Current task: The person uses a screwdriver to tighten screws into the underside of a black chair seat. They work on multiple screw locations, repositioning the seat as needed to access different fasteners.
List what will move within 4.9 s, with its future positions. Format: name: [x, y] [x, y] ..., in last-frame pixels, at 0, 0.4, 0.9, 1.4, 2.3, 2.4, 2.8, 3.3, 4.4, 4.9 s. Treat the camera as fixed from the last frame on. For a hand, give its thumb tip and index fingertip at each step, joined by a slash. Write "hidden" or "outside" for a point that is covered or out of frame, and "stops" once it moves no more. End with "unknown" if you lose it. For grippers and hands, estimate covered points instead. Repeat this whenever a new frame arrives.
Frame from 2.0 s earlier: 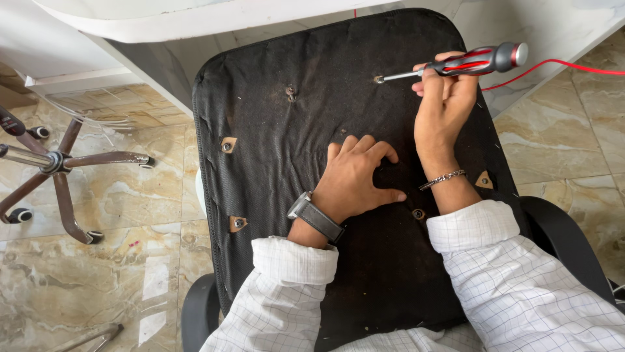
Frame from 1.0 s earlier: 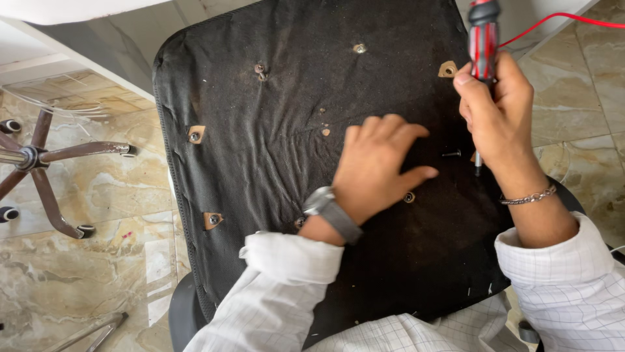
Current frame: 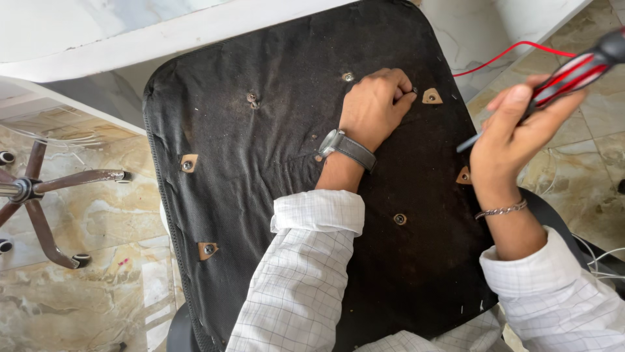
red and black screwdriver: [539, 96] [498, 13] [495, 41] [482, 44] [474, 45] [471, 45] [472, 45] [501, 54] [462, 46] [465, 45]
small dark screw: [412, 91] [402, 80] [431, 89] [433, 92] hidden hidden hidden [437, 96] hidden [424, 96]
left hand: [412, 93]/[406, 90] [404, 87]/[401, 68] [441, 95]/[439, 83] [436, 97]/[439, 85] [431, 100]/[434, 89] [428, 100]/[433, 90] [429, 103]/[434, 86] [434, 107]/[440, 90] [426, 103]/[426, 82] [430, 102]/[428, 89]
right hand: [516, 90]/[523, 83] [484, 2]/[482, 10] [476, 30]/[488, 22] [462, 27]/[469, 27] [449, 51]/[443, 65] [448, 50]/[442, 63] [448, 50]/[444, 61] [478, 43]/[461, 59] [439, 60]/[431, 62] [443, 60]/[436, 65]

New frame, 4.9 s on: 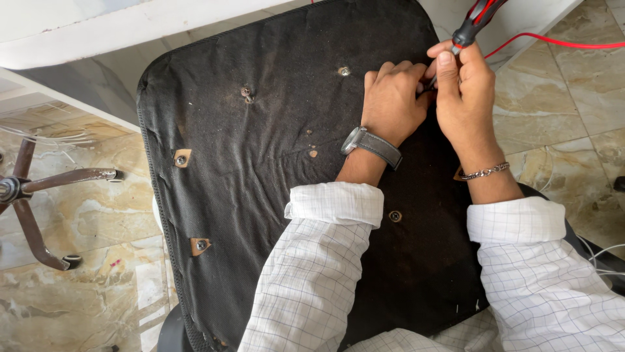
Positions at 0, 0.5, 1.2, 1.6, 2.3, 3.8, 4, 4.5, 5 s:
red and black screwdriver: [464, 35] [499, 32] [448, 37] [473, 38] [463, 37] [498, 37] [496, 38] [490, 39] [478, 39]
small dark screw: [422, 90] [432, 87] [430, 84] [429, 83] [428, 82] [434, 84] [434, 84] [425, 88] [429, 86]
left hand: [428, 95]/[426, 82] [434, 95]/[429, 85] [425, 89]/[422, 76] [429, 92]/[422, 77] [428, 91]/[420, 81] [434, 90]/[427, 83] [435, 90]/[427, 82] [429, 94]/[427, 60] [437, 101]/[443, 77]
right hand: [442, 51]/[434, 56] [473, 49]/[463, 57] [426, 61]/[433, 67] [442, 52]/[451, 60] [438, 55]/[448, 65] [465, 47]/[470, 53] [464, 47]/[469, 53] [459, 50]/[460, 56] [451, 57]/[453, 67]

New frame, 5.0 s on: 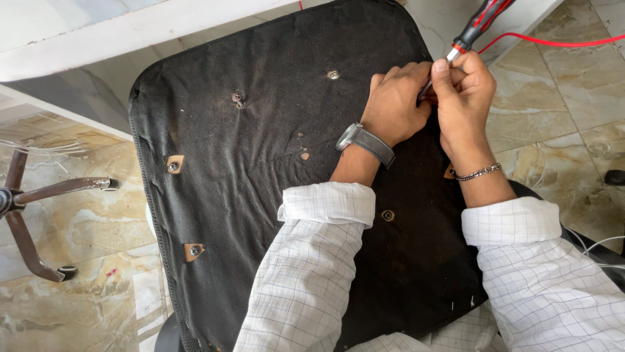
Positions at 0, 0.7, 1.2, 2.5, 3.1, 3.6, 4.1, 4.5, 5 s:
red and black screwdriver: [464, 41] [497, 39] [476, 27] [481, 37] [475, 41] [485, 42] [482, 39] [471, 42] [468, 40]
left hand: [427, 102]/[432, 79] [424, 87]/[430, 76] [421, 88]/[420, 81] [427, 90]/[429, 75] [422, 92]/[416, 81] [428, 91]/[421, 78] [429, 95]/[421, 85] stops
right hand: [439, 59]/[441, 69] [464, 49]/[468, 63] [446, 41]/[454, 56] [449, 48]/[459, 62] [440, 52]/[448, 59] [450, 52]/[458, 60] [447, 51]/[456, 54] [440, 55]/[450, 61] [439, 55]/[443, 58]

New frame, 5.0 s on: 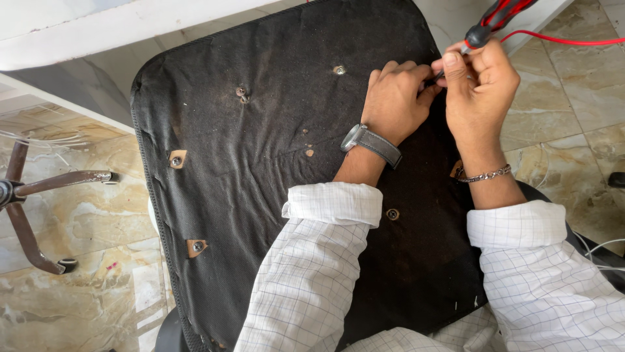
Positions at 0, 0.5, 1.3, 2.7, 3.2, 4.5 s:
red and black screwdriver: [478, 36] [460, 46] [472, 32] [467, 42] [463, 51] [472, 37]
right hand: [447, 51]/[451, 54] [439, 56]/[438, 60] [447, 59]/[442, 56] [441, 60]/[443, 62] [440, 63]/[443, 63] [449, 61]/[444, 56]

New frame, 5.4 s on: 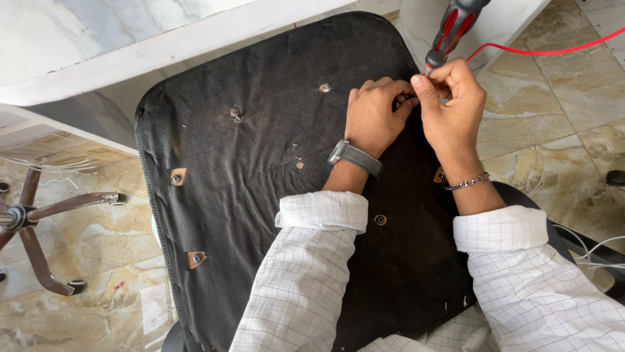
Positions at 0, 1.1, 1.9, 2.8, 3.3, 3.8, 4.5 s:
right hand: [414, 74]/[425, 78] [419, 74]/[419, 69] [417, 74]/[418, 72] [420, 75]/[414, 70] [422, 72]/[418, 70] [419, 73]/[423, 74] [412, 75]/[426, 77]

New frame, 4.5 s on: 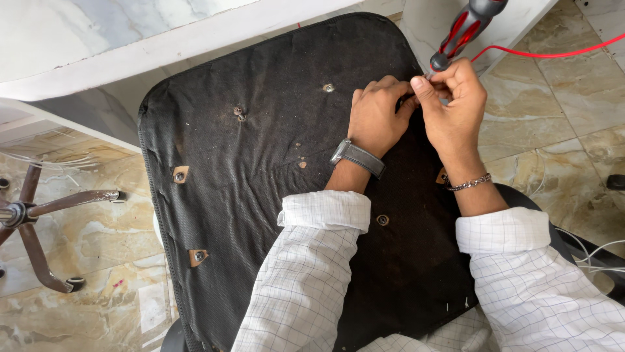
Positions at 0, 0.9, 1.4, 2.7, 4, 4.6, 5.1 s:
right hand: [416, 76]/[429, 78] [422, 76]/[418, 77] [421, 76]/[415, 75] [419, 75]/[432, 78] [424, 73]/[422, 70] [426, 73]/[420, 71] [423, 75]/[425, 74]

